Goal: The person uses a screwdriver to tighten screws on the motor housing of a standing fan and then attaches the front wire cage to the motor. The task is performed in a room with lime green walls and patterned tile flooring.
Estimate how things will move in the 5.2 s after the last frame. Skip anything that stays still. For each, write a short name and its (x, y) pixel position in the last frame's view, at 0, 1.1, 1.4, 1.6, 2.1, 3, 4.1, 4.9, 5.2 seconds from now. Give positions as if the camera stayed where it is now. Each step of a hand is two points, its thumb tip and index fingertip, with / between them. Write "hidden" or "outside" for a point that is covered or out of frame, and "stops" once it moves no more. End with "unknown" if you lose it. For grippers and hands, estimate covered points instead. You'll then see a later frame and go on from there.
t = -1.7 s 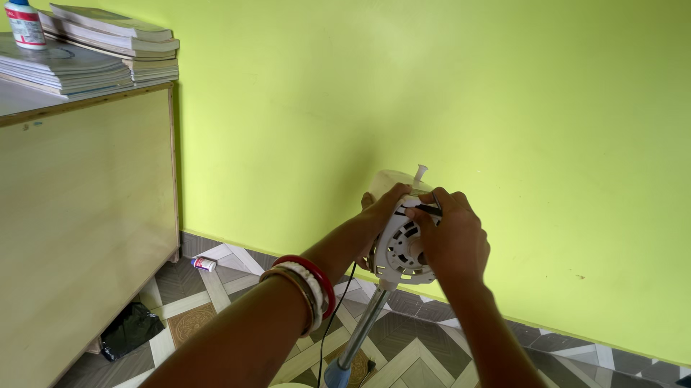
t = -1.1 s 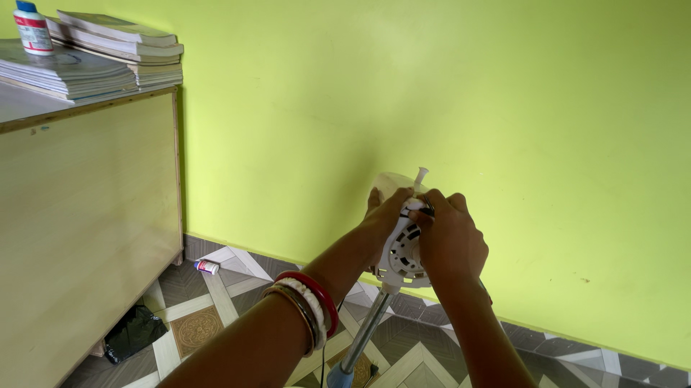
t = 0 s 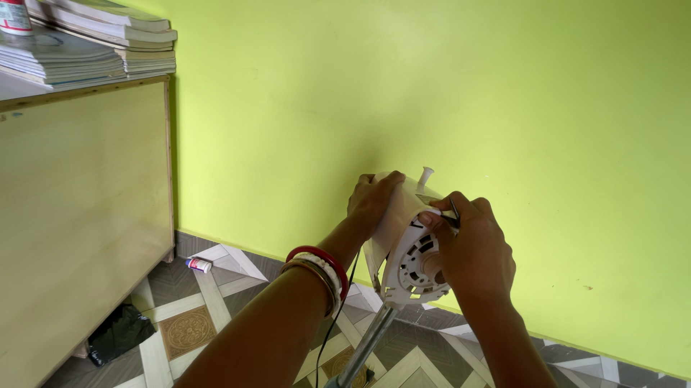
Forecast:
green-handled screwdriver: (453, 216) (456, 216) (455, 219) (457, 217) (465, 215) (480, 211) hidden hidden (522, 275)
left hand: (400, 176)/(379, 180) (406, 180)/(369, 180) (405, 180)/(368, 178) (404, 178)/(363, 176) (404, 175)/(360, 174) (406, 175)/(350, 173) stops
right hand: (422, 214)/(439, 212) (421, 219)/(434, 210) (424, 219)/(436, 211) (422, 222)/(434, 207) (421, 206)/(432, 203) (433, 216)/(442, 210) (429, 215)/(448, 212) (432, 237)/(453, 215) (429, 237)/(452, 216)

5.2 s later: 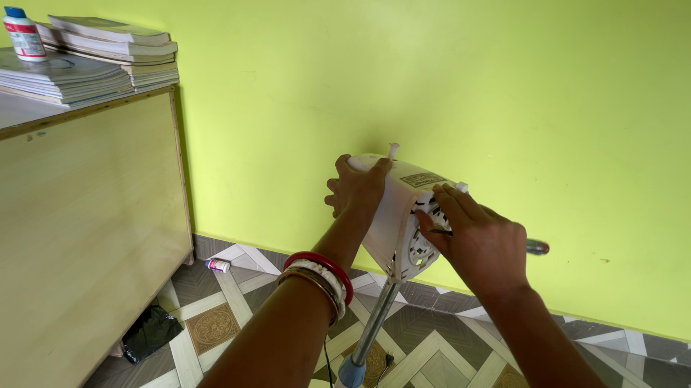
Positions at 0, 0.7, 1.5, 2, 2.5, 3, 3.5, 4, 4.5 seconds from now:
white standing fan with exposed motor shaft: (399, 216) (408, 211) (421, 218) (422, 227) (420, 222) (422, 223) (416, 222) (420, 221) (421, 219)
green-handled screwdriver: (507, 244) (527, 295) (514, 250) (457, 321) (430, 324) (459, 276) (493, 223) (533, 218) (493, 265)
left hand: (389, 164)/(345, 159) (389, 154)/(346, 146) (412, 146)/(402, 154) (474, 229)/(486, 177) (463, 199)/(456, 191) (461, 190)/(450, 185) (456, 187)/(451, 188) (454, 185)/(455, 184) (469, 212)/(454, 183)
right hand: (419, 216)/(440, 195) (487, 213)/(484, 202) (478, 222)/(476, 214) (469, 238)/(440, 256) (453, 250)/(432, 269) (465, 232)/(476, 214) (459, 212)/(470, 201) (469, 220)/(474, 200) (470, 249)/(474, 240)

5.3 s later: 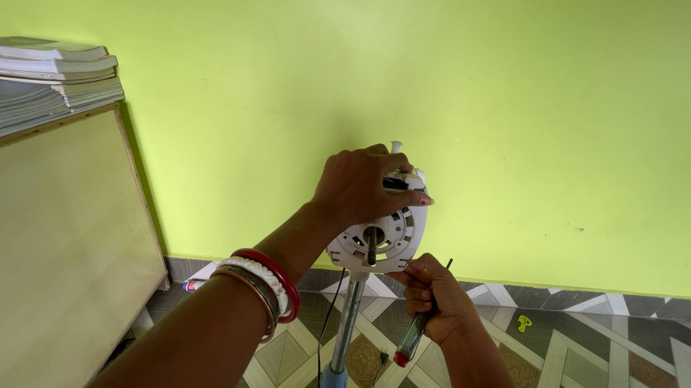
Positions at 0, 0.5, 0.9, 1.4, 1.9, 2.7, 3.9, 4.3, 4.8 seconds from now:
white standing fan with exposed motor shaft: (376, 222) (377, 221) (375, 215) (383, 205) (388, 205) (380, 208) (369, 205) (372, 205) (383, 196)
green-handled screwdriver: (419, 321) (409, 335) (414, 334) (471, 205) (452, 194) (453, 191) (456, 277) (309, 253) (291, 189)
left hand: (427, 205)/(403, 176) (420, 198)/(420, 166) (402, 175)/(403, 174) (311, 194)/(317, 198) (343, 175)/(352, 169) (329, 187)/(337, 174) (342, 281)/(334, 254) (313, 279)/(322, 289) (300, 195)/(313, 204)
right hand: (415, 261)/(410, 267) (414, 265)/(397, 275) (406, 275)/(394, 275) (436, 188)/(444, 171) (432, 169)/(417, 163) (435, 165)/(416, 164) (566, 205)/(484, 197) (378, 210)/(411, 191) (400, 219)/(443, 193)

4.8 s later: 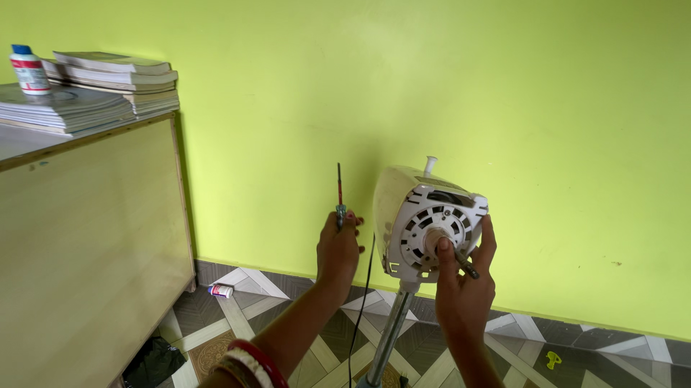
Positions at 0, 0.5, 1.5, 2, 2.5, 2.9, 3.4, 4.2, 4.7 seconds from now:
white standing fan with exposed motor shaft: (425, 221) (416, 225) (387, 224) (385, 222) (384, 219) (384, 221) (382, 221) (390, 222) (389, 222)
green-handled screwdriver: (340, 207) (346, 181) (449, 267) (441, 270) (437, 276) (434, 273) (432, 272) (423, 269) (432, 263)
left hand: (349, 213)/(358, 223) (351, 182)/(360, 189) (414, 298)/(439, 249) (418, 294)/(429, 255) (416, 292)/(427, 258) (421, 296)/(425, 260) (415, 285)/(427, 256) (402, 282)/(417, 251) (407, 274)/(431, 243)
right hand: (446, 243)/(487, 222) (474, 242)/(477, 216) (460, 244)/(431, 239) (419, 295)/(438, 279) (412, 283)/(449, 245) (446, 281)/(433, 280) (432, 278)/(423, 285) (428, 281)/(418, 275) (426, 283)/(415, 280)

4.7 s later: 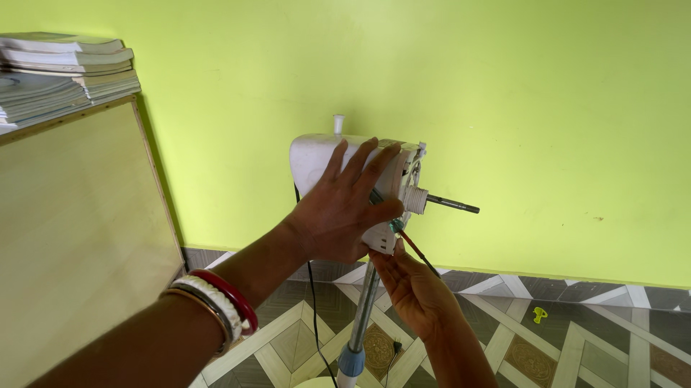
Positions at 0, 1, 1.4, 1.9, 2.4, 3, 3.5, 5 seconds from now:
white standing fan with exposed motor shaft: (358, 190) (357, 189) (359, 192) (360, 188) (385, 191) (367, 185) (386, 189) (392, 195)
green-handled screwdriver: (397, 227) (390, 237) (400, 232) (395, 228) (351, 220) (439, 202) (470, 197) (434, 219)
left hand: (373, 241)/(395, 207) (368, 251)/(386, 219) (372, 250)/(393, 213) (372, 249)/(384, 212) (359, 244)/(353, 208) (450, 219)/(453, 207) (394, 167)/(388, 149) (378, 164)/(388, 154)
right hand: (399, 248)/(388, 246) (447, 179)/(427, 164) (427, 190)/(418, 170) (416, 212)/(415, 185) (426, 224)/(428, 206) (425, 255)/(417, 226) (441, 204)/(446, 214) (439, 236)/(445, 221)

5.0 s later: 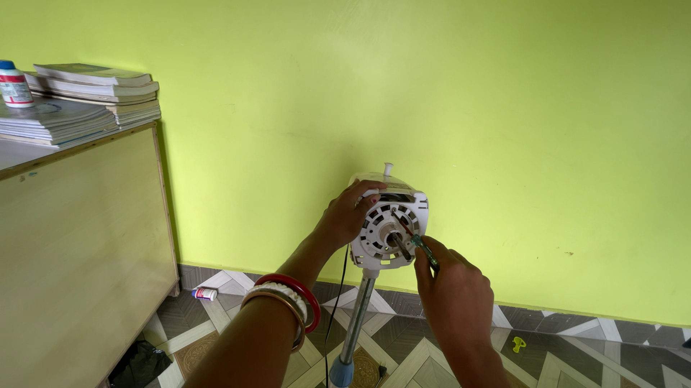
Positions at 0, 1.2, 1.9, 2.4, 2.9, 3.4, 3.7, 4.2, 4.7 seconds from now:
green-handled screwdriver: (417, 240) (408, 222) (407, 220) (406, 219) (407, 220) (408, 232) (409, 230) (415, 234) (428, 234)
left hand: (375, 195)/(383, 187) (378, 201)/(379, 186) (377, 204)/(379, 188) (377, 202)/(378, 186) (376, 203)/(376, 183) (407, 224)/(406, 233) (404, 227)/(403, 231) (404, 221)/(407, 229) (385, 252)/(390, 179)
right hand: (419, 253)/(425, 243) (418, 231)/(417, 236) (417, 242)/(416, 225) (415, 233)/(413, 233) (413, 228)/(414, 230) (415, 243)/(416, 233) (413, 228)/(412, 237) (418, 246)/(423, 238) (429, 244)/(433, 243)

